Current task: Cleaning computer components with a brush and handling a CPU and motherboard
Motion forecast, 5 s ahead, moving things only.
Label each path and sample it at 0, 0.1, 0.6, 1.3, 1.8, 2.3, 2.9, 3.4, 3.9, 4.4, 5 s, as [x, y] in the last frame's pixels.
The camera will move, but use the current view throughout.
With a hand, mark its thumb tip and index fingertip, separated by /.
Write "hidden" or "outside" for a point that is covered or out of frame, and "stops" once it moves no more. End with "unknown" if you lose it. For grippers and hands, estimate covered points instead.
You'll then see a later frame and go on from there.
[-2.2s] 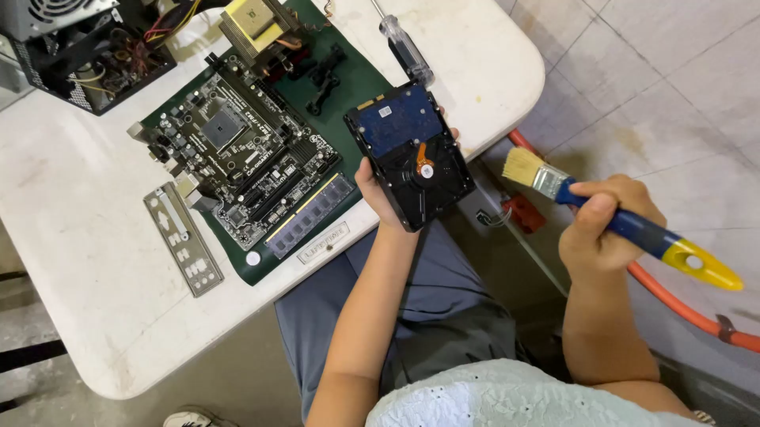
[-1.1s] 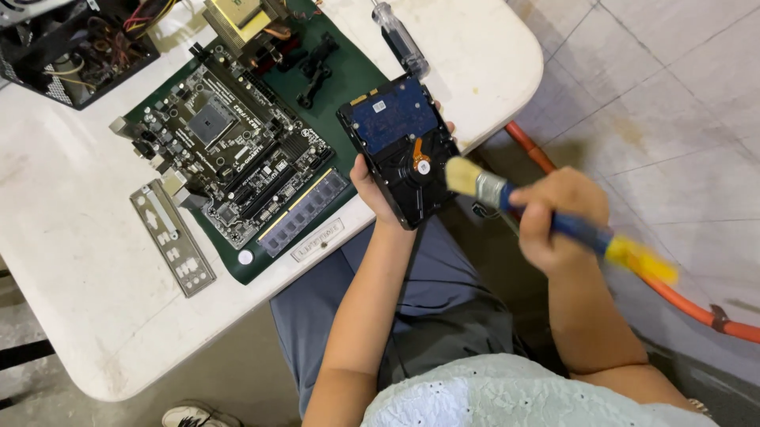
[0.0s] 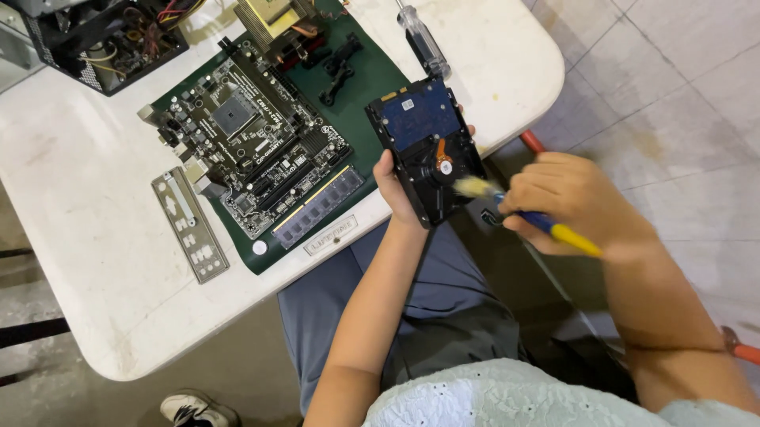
hard disk drive: [427, 152] [429, 151] [431, 154] [444, 156] stops
blue and yellow paintbrush: [530, 217] [547, 225] [566, 225] [562, 200] [548, 212] [601, 194] [582, 220] [550, 230] [560, 205] [558, 198] [539, 207]
left hand: [393, 156]/[443, 111] [394, 156]/[445, 112] [398, 154]/[448, 115] [419, 164]/[460, 125] [408, 158]/[461, 125] [406, 161]/[458, 125] [417, 167]/[458, 136] [406, 154]/[460, 127] [406, 155]/[461, 128] [408, 158]/[465, 130] [396, 160]/[457, 131]
right hand: [502, 222]/[508, 215] [505, 219]/[514, 214] [527, 216]/[513, 209] [529, 181]/[542, 195] [522, 201]/[526, 226] [575, 167]/[554, 180] [587, 218]/[549, 228] [528, 225]/[508, 231] [537, 197]/[515, 195] [525, 177]/[504, 188] [498, 191]/[495, 200]

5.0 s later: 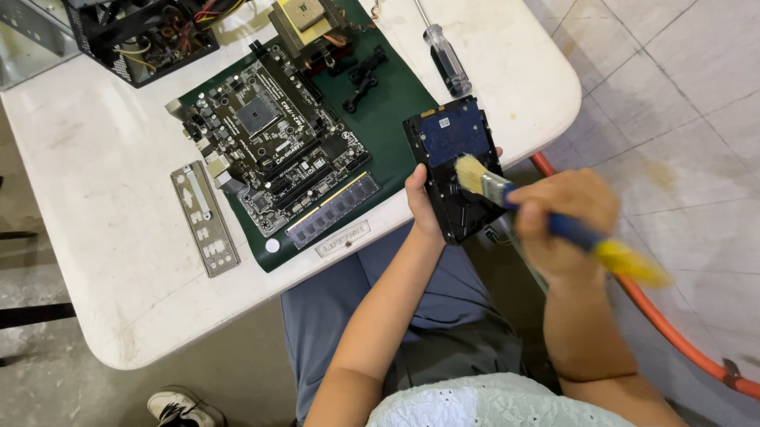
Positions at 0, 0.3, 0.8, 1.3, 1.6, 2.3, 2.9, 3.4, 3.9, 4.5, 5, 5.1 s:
blue and yellow paintbrush: [558, 223] [559, 218] [566, 227] [574, 249] [525, 230] [614, 227] [613, 191] [561, 174] [581, 223] [608, 243] [585, 270] [582, 267]
left hand: [413, 169]/[476, 145] [421, 167]/[474, 142] [419, 164]/[479, 136] [423, 169]/[476, 136] [418, 163]/[474, 131] [429, 171]/[481, 153] [432, 179]/[460, 154] [430, 177]/[481, 145] [436, 172]/[485, 156] [428, 168]/[478, 138] stops
right hand: [520, 204]/[514, 213] [529, 200]/[512, 204] [539, 238]/[527, 215] [538, 251]/[524, 229] [501, 231]/[496, 218] [586, 221]/[561, 207] [620, 207]/[593, 182] [538, 189]/[532, 181] [561, 199]/[582, 204] [584, 237]/[604, 232] [559, 262]/[563, 252] [561, 259]/[565, 249]

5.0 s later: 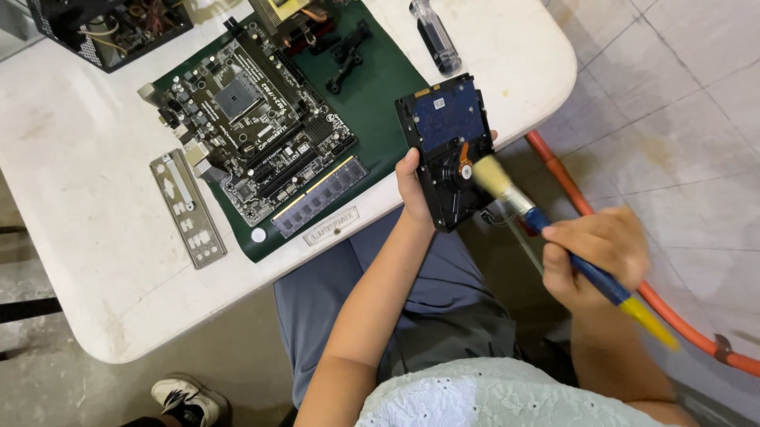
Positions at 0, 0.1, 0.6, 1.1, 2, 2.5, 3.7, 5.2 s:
hard disk drive: [449, 152] [449, 152] [449, 151] [453, 154] [454, 155] [456, 156] [462, 159] [430, 155]
blue and yellow paintbrush: [574, 254] [572, 251] [590, 238] [574, 249] [575, 197] [592, 225] [571, 180] [630, 204]
left hand: [416, 151]/[467, 117] [417, 150]/[469, 119] [414, 150]/[461, 113] [421, 161]/[471, 123] [422, 162]/[475, 131] [430, 166]/[473, 128] [438, 163]/[473, 127] [374, 156]/[459, 104]
right hand: [548, 245]/[552, 236] [550, 243]/[554, 232] [568, 242]/[569, 224] [550, 215]/[555, 236] [549, 203]/[544, 186] [566, 250]/[535, 222] [548, 200]/[531, 177] [648, 195]/[646, 195]

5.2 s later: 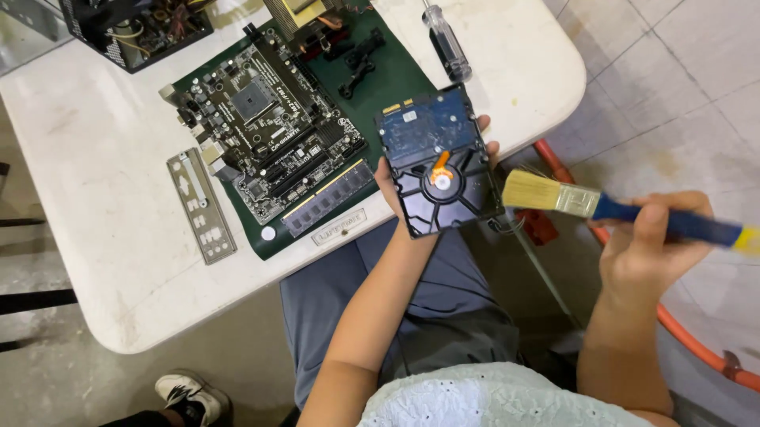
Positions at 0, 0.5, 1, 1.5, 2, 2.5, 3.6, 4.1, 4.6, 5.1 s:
hard disk drive: [438, 161] [443, 161] [452, 162] [451, 161] [462, 167] [463, 167] [471, 165] stops
blue and yellow paintbrush: [635, 215] [567, 240] [547, 272] [554, 243] [596, 209] [594, 208] [562, 211] [536, 221] [599, 232] [567, 214]
left hand: [384, 160]/[468, 112] [388, 161]/[467, 114] [410, 162]/[472, 127] [416, 160]/[475, 133] [430, 168]/[465, 142] [432, 171]/[470, 143] [448, 171]/[478, 143] [446, 170]/[487, 132] [447, 172]/[485, 134] [454, 170]/[481, 137]
right hand: [654, 206]/[652, 206] [543, 221]/[560, 231] [517, 248]/[538, 262] [544, 228]/[563, 242] [582, 186]/[587, 192] [571, 177]/[584, 208] [522, 168]/[529, 172] [507, 184]/[510, 186] [538, 174]/[547, 178] [502, 160]/[515, 160]

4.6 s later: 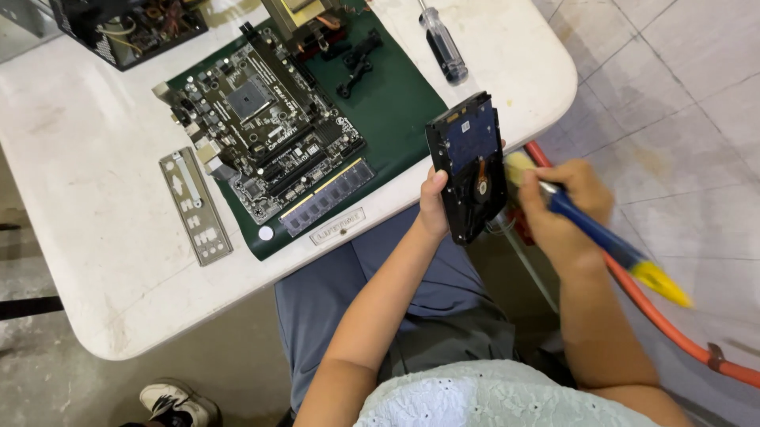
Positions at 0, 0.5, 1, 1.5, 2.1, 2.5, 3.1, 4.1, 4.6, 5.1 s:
hard disk drive: [468, 166] [470, 166] [473, 165] [473, 165] [469, 166] [472, 169] [469, 168] [522, 157] [456, 187] [427, 189]
blue and yellow paintbrush: [591, 229] [560, 211] [565, 214] [578, 227] [642, 231] [571, 214] [609, 164] [635, 223] [616, 251] [553, 306]
left hand: [443, 172]/[481, 134] [449, 170]/[475, 138] [453, 170]/[476, 140] [454, 166]/[476, 140] [443, 163]/[477, 151] [451, 176]/[478, 152] [440, 167]/[476, 142] [546, 191]/[564, 153] [471, 229]/[461, 150] [371, 176]/[451, 134]
right hand: [532, 173]/[541, 177] [497, 160]/[510, 160] [496, 157]/[507, 158] [521, 149]/[532, 160] [558, 179]/[541, 168] [516, 176]/[528, 183] [550, 121]/[556, 131] [622, 199]/[603, 163] [619, 230]/[605, 183] [515, 280]/[515, 267]

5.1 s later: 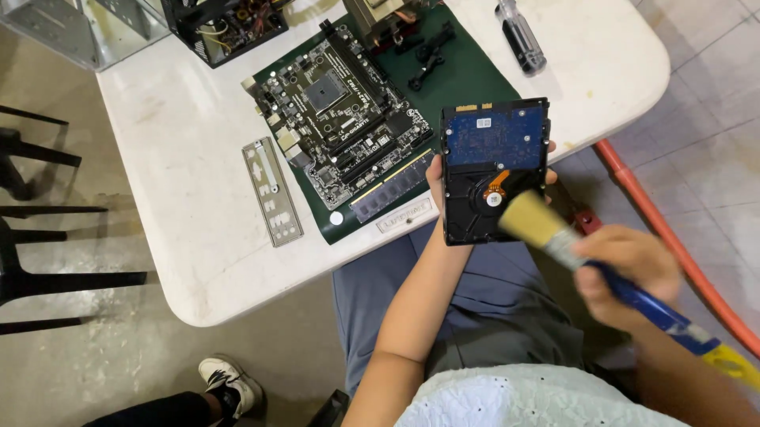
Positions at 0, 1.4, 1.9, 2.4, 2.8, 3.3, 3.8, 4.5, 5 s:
hard disk drive: [494, 171] [493, 195] [274, 150] [511, 106] [486, 120] [474, 119] [475, 116] [482, 110] [482, 110]
blue and yellow paintbrush: [627, 291] [656, 207] [609, 55] [586, 49] [585, 47] [585, 43] [588, 48] [594, 48] [589, 44]
left hand: [439, 158]/[521, 117] [448, 187]/[523, 173] [184, 130]/[262, 90] [474, 153]/[574, 79] [445, 140]/[560, 124] [433, 131]/[547, 135] [433, 124]/[529, 87] [361, 42]/outside outside
right hand: [585, 263]/[586, 250] [620, 196]/[628, 186] [580, 30]/[608, 56] [562, 35]/[599, 38] [567, 29]/[595, 41] [568, 29]/[595, 39] [570, 30]/[597, 39] [579, 27]/[602, 37] [576, 22]/[597, 36]

